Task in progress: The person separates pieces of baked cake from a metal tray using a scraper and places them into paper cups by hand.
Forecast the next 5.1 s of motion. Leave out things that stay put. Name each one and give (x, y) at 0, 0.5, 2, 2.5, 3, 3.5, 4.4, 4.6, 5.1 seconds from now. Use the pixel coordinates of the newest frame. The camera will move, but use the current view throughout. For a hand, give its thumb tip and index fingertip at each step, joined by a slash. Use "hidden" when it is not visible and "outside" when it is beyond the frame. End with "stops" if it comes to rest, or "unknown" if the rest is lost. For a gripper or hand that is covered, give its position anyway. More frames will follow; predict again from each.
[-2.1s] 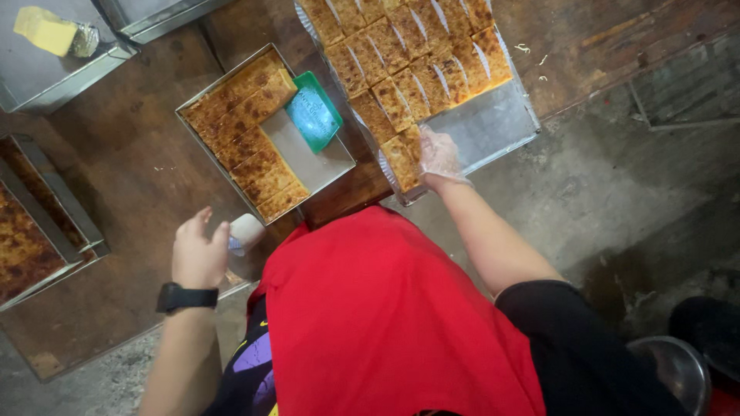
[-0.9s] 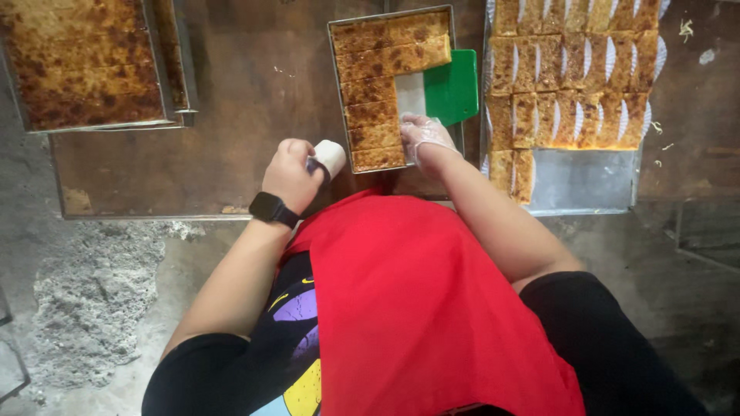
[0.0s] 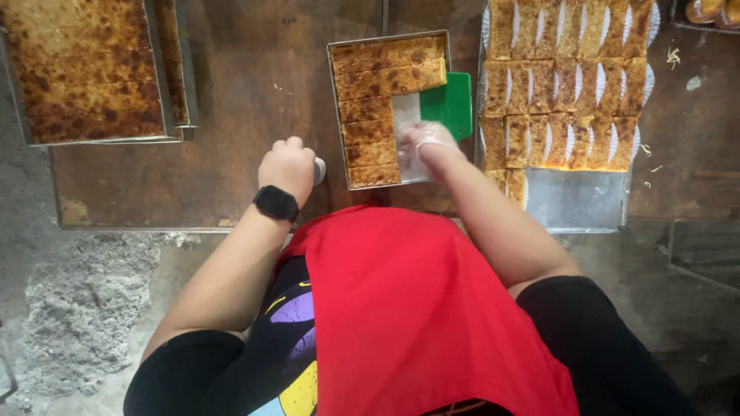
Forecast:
stack of white paper cups: (317, 171) (314, 175) (321, 168) (319, 157) (316, 154) stops
golden cake slice: (417, 77) (417, 77) (419, 91) (347, 150) (359, 152) (415, 162) (441, 167) (437, 162) (469, 194)
white fluted paper cup: hidden hidden hidden (316, 159) (332, 156) (383, 158) (412, 172) (411, 172) (468, 191)
left hand: (306, 162)/(304, 164) (306, 175)/(306, 169) (303, 174)/(301, 169) (304, 145)/(298, 149) (320, 137)/(328, 142) (372, 154)/(384, 131) (407, 138)/(443, 136) (405, 135)/(441, 133) (436, 127)/(478, 155)
right hand: (402, 133)/(401, 134) (392, 131)/(395, 127) (435, 78)/(421, 75) (351, 129)/(338, 136) (365, 137)/(359, 123) (420, 139)/(415, 122) (434, 148)/(433, 119) (433, 155)/(448, 125) (501, 157)/(451, 159)

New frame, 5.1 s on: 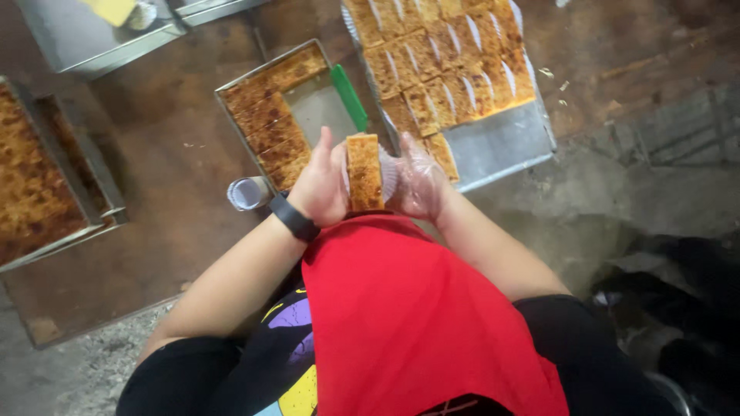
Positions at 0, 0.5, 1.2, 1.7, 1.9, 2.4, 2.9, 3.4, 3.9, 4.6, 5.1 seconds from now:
stack of white paper cups: (249, 193) (249, 193) (249, 193) (246, 191) (246, 192) (256, 196) (257, 195) (253, 195) (233, 193) (224, 180) (224, 180)
golden cake slice: (364, 172) (396, 173) (450, 143) (458, 153) stops
golden cake slice: (276, 141) (276, 141) (276, 141) (276, 141) (276, 141) (276, 141) (276, 141) (272, 161) (265, 162) (262, 158) (271, 158)
white fluted paper cup: (377, 172) (405, 174) hidden hidden hidden (463, 153) stops
white fluted paper cup: hidden hidden hidden hidden hidden hidden hidden hidden (231, 195) (201, 190) (235, 189)
left hand: (328, 128)/(379, 138) (381, 141)/(377, 137) (226, 188)/(202, 173) (238, 202)/(227, 181) (248, 201)/(229, 184) (240, 186)/(237, 191) (247, 193)/(246, 193) (248, 197)/(244, 194) (240, 201)/(239, 202) (179, 194)/(188, 196) (231, 200)/(217, 181)
right hand: (406, 132)/(359, 151) (404, 152)/(387, 161) (456, 135)/(457, 132) (468, 136)/(467, 141) (478, 129)/(476, 145) (369, 122)/(359, 129) (303, 138)/(309, 133) (296, 152)/(299, 150) (282, 170)/(290, 161) (287, 167)/(287, 158) (294, 167)/(292, 154)

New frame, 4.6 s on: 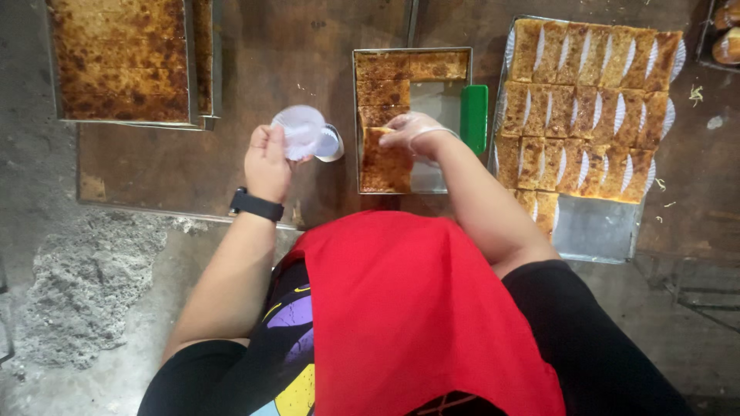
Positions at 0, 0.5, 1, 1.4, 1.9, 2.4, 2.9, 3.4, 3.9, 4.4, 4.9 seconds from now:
golden cake slice: (383, 138) (387, 138) (383, 132) (405, 135) (385, 122) (388, 150) (463, 173) (499, 203) (522, 217) (577, 232) (589, 219)
white fluted paper cup: (298, 132) (331, 148) (304, 161) (332, 153) (332, 146) (367, 155) (451, 137) (492, 187) (513, 206) (541, 214) (571, 219)
left hand: (277, 127)/(283, 132) (323, 157)/(317, 130) (294, 161)/(305, 143) (320, 149)/(331, 135) (317, 145)/(328, 127) (357, 127)/(382, 125) (424, 134)/(461, 121) (456, 140)/(491, 142) (509, 150)/(510, 175) (479, 177)/(476, 160) (302, 118)/(300, 91)
right hand: (383, 145)/(385, 134) (387, 147)/(387, 130) (375, 139)/(380, 122) (403, 114)/(396, 111) (400, 85)/(378, 93) (400, 125)/(398, 109) (452, 148)/(463, 118) (546, 145)/(519, 133) (551, 183)/(506, 167) (604, 214)/(555, 189) (578, 195)/(561, 196)

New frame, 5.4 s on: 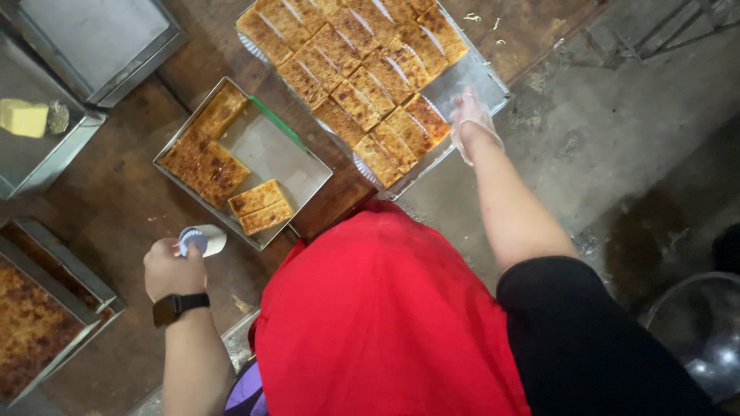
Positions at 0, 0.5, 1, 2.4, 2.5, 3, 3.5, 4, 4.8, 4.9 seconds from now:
stack of white paper cups: (202, 242) (215, 241) (200, 250) (211, 255) stops
golden cake slice: (256, 199) (256, 199) (264, 207) (295, 192) (293, 189) (296, 167) (259, 218) (258, 201) (374, 169) (418, 129)
white fluted paper cup: hidden hidden (182, 257) (181, 266) (191, 258) (235, 252) (243, 239) (254, 223) hidden hidden
left hand: (190, 246)/(176, 244) (202, 247)/(203, 251) (193, 256)/(188, 253) (198, 260)/(190, 254) (198, 254)/(193, 246) (245, 244)/(240, 228) (250, 209)/(267, 197) (251, 197)/(274, 175) (346, 152)/(359, 146) (322, 174)/(328, 152)
right hand: (470, 88)/(451, 101) (431, 89)/(426, 90) (265, 200)/(268, 190) (279, 178)/(279, 188) (280, 172)/(279, 183) (289, 148)/(278, 155) (242, 210)/(233, 203) (268, 199)/(261, 167) (391, 141)/(354, 136) (410, 125)/(380, 126)

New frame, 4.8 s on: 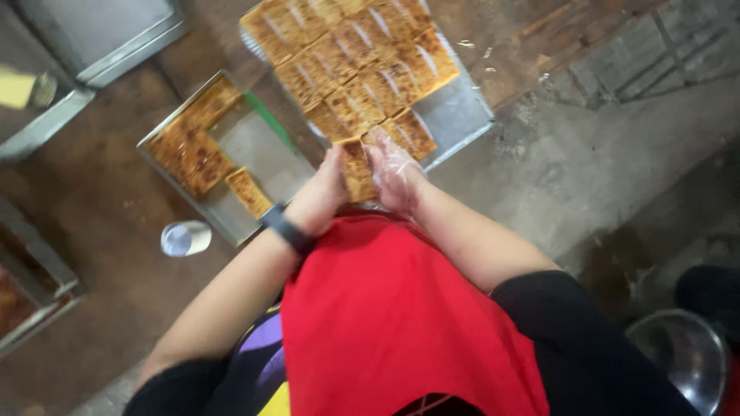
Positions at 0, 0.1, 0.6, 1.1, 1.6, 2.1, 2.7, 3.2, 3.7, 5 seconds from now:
golden cake slice: (357, 170) (402, 137) (421, 118) (421, 127) stops
golden cake slice: (250, 193) (250, 193) (250, 193) (250, 193) (250, 193) (239, 210) (266, 187) (269, 182) (270, 182) (242, 189)
white fluted paper cup: hidden hidden hidden hidden hidden hidden hidden (193, 245) (194, 246) (244, 192)
left hand: (332, 151)/(345, 148) (307, 168)/(314, 150) (153, 244)/(147, 230) (193, 242)/(185, 238) (198, 247)/(196, 239) (203, 254)/(199, 249) (207, 255)/(201, 253) (202, 255)/(196, 254) (172, 250)/(171, 250) (222, 202)/(233, 186)
right hand: (376, 145)/(342, 136) (395, 133)/(366, 131) (427, 103)/(429, 104) (428, 85)/(427, 75) (242, 189)/(253, 174) (249, 216)/(249, 197) (258, 183)/(260, 180) (262, 171)/(266, 173) (263, 170)/(265, 176) (251, 171)/(239, 163)

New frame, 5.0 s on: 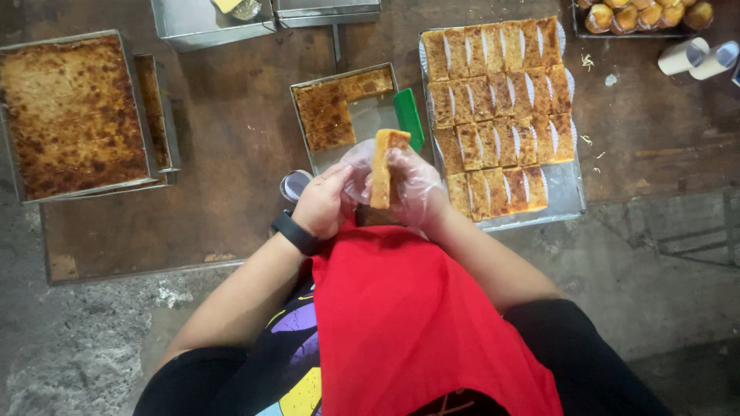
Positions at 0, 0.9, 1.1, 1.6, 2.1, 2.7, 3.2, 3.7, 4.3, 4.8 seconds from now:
stack of white paper cups: (297, 186) (297, 186) (297, 186) (297, 186) (297, 186) (297, 186) (284, 193) (283, 199) (288, 195) (293, 191)
golden cake slice: (384, 168) (378, 170) (391, 175) (429, 178) (533, 187) (524, 184) (531, 187) (541, 192) stops
white fluted paper cup: (360, 169) (364, 170) (399, 171) (441, 179) hidden hidden hidden (550, 190) stops
left hand: (347, 169)/(362, 160) (350, 158)/(377, 145) (362, 155)/(395, 150) (434, 154)/(440, 149) (381, 163)/(380, 149) (273, 182)/(257, 163) (274, 186)/(273, 185) (281, 201)/(268, 197) (298, 191)/(292, 197) (300, 189)/(292, 189)
right hand: (394, 156)/(383, 144) (398, 149)/(388, 132) (445, 139)/(398, 143) (475, 151)/(429, 149) (559, 174)/(553, 169) (525, 177)/(533, 174) (393, 144)/(387, 142) (341, 148)/(351, 139) (324, 131)/(331, 132) (324, 125)/(335, 121)

